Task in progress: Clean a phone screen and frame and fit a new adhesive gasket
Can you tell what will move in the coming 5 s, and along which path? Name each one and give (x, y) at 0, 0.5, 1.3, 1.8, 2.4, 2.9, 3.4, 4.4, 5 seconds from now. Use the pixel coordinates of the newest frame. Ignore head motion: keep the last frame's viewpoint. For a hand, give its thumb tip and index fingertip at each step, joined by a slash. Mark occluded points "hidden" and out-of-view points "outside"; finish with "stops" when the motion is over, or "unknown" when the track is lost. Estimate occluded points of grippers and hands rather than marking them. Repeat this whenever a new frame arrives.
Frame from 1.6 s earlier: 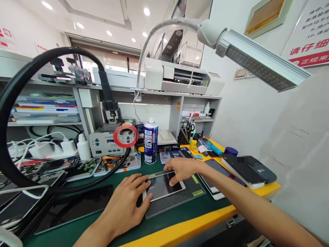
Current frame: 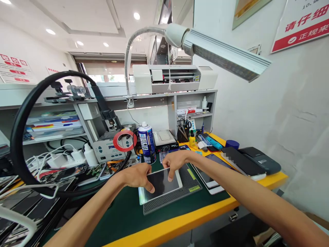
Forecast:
white-framed phone: (160, 185) (157, 170) (151, 170) (144, 172) (141, 171) (139, 172) (136, 170) (138, 175) (139, 176)
small white cleaning wipe: (174, 163) (174, 163) (174, 163) (174, 163) (174, 163) (161, 167) (143, 173) (153, 176) (147, 172)
left hand: (154, 182)/(149, 179) (150, 154)/(149, 152) (152, 161)/(155, 163) (144, 159)/(149, 159) (140, 159)/(145, 157) (139, 159)/(145, 158) (136, 158)/(142, 156) (140, 160)/(144, 161) (141, 161)/(144, 162)
right hand: (165, 175)/(166, 173) (164, 164)/(165, 165) (151, 175)/(162, 174) (142, 178)/(154, 177) (163, 160)/(166, 158) (166, 161)/(169, 161) (142, 178)/(144, 182) (145, 172)/(158, 175) (148, 179)/(144, 173)

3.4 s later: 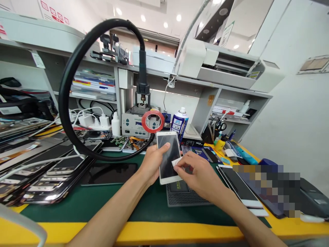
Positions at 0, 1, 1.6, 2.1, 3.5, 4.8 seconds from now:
white-framed phone: (169, 157) (171, 163) (171, 164) (172, 166) (172, 173) (172, 167)
small white cleaning wipe: (176, 163) (186, 170) (179, 163) (178, 153) (168, 141) (178, 146)
left hand: (171, 143)/(176, 143) (177, 148)/(178, 150) (175, 149)/(177, 151) (177, 151)/(178, 154) (183, 154)/(181, 164) (178, 150)/(178, 155)
right hand: (176, 168)/(178, 173) (181, 163)/(194, 172) (182, 172)/(177, 163) (182, 157)/(177, 155) (173, 143)/(169, 143) (184, 151)/(175, 148)

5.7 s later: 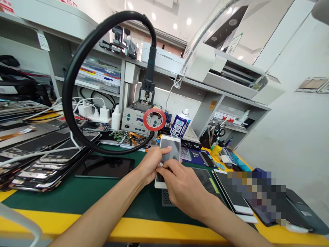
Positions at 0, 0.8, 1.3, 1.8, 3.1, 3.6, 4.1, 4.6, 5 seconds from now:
small white cleaning wipe: (160, 165) (160, 173) (158, 181) (161, 170) (159, 175) (176, 171) (176, 166) (183, 139) (174, 155)
left hand: (173, 145)/(175, 148) (173, 148)/(178, 150) (173, 147)/(178, 150) (170, 144)/(174, 147) (167, 141)/(172, 141) (171, 142)/(175, 142) (176, 146)/(179, 148) (180, 150)/(179, 154) (174, 146)/(175, 149)
right hand: (170, 177)/(158, 171) (171, 183)/(158, 176) (171, 189)/(156, 182) (168, 179)/(158, 171) (162, 185)/(155, 174) (180, 181)/(174, 170) (180, 173)/(172, 166) (186, 144)/(180, 140) (177, 162)/(170, 157)

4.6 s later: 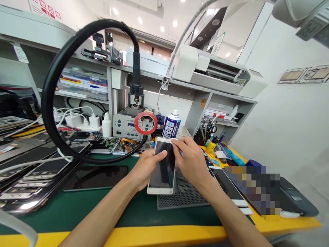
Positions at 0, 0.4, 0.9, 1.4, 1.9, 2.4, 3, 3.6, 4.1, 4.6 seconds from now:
white-framed phone: (162, 167) (160, 164) (161, 164) (163, 170) (162, 164) (158, 158) (160, 166) (163, 174) stops
small white cleaning wipe: (173, 141) (165, 157) (165, 154) (160, 141) (166, 147) (150, 174) (185, 179) stops
clear plastic film: hidden hidden hidden hidden hidden hidden hidden (176, 151) (230, 152) (222, 151)
left hand: (170, 151)/(170, 156) (165, 149)/(166, 151) (163, 147)/(166, 149) (168, 149)/(170, 154) (164, 146)/(166, 148) (160, 146)/(164, 148) (166, 151)/(169, 152) (175, 158)/(175, 161) (173, 158)/(177, 166) (171, 155)/(176, 163)
right hand: (176, 145)/(171, 142) (168, 164)/(162, 160) (169, 158)/(164, 154) (166, 143)/(160, 141) (170, 150)/(165, 148) (155, 183)/(147, 180) (193, 178)/(185, 174) (175, 168)/(180, 176) (237, 143)/(238, 143) (223, 143)/(226, 142)

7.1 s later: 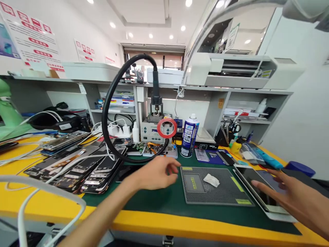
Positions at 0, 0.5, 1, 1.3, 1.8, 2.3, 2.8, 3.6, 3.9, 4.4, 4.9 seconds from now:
small white cleaning wipe: (211, 180) (214, 181) (234, 170) (240, 169) (252, 182) (234, 185) (236, 185) (237, 183) (234, 181) (218, 183) (210, 171)
black phone: (129, 173) (140, 174) (147, 176) (184, 176) (193, 174) (187, 166) (195, 176) (199, 183) (199, 184) (194, 185) (194, 185)
left hand: (179, 178)/(184, 169) (142, 185)/(153, 168) (164, 183)/(167, 166) (208, 191)/(201, 170) (219, 181)/(212, 169) (211, 162)/(210, 168) (218, 185)/(212, 169) (217, 194)/(213, 170) (216, 194)/(213, 168) (192, 191)/(191, 169) (191, 190)/(189, 170)
right hand: (261, 184)/(259, 178) (220, 186)/(210, 180) (235, 168)/(232, 174) (241, 168)/(238, 173) (252, 180)/(247, 185) (233, 184)/(229, 187) (236, 185)/(233, 190) (239, 184)/(234, 186) (236, 187)/(229, 183) (227, 206)/(216, 183) (213, 194)/(209, 173)

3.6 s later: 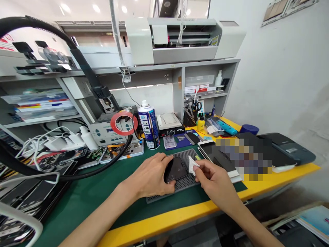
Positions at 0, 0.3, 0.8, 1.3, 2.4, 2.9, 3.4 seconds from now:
small white cleaning wipe: (193, 165) (189, 164) (170, 172) (160, 162) (148, 169) (146, 166) (146, 173)
black phone: (170, 171) (167, 173) (155, 176) (148, 177) (151, 177) (148, 179) (142, 181)
left hand: (175, 183)/(174, 157) (174, 183)/(174, 155) (148, 191)/(151, 164) (147, 190)/(148, 166) (147, 190)/(148, 164) (145, 190)/(147, 161) (143, 192)/(145, 161)
right hand: (194, 166)/(192, 168) (193, 169)/(188, 166) (186, 191)/(176, 171) (172, 183)/(171, 161) (158, 187)/(159, 166) (154, 184)/(158, 164) (162, 188)/(160, 169)

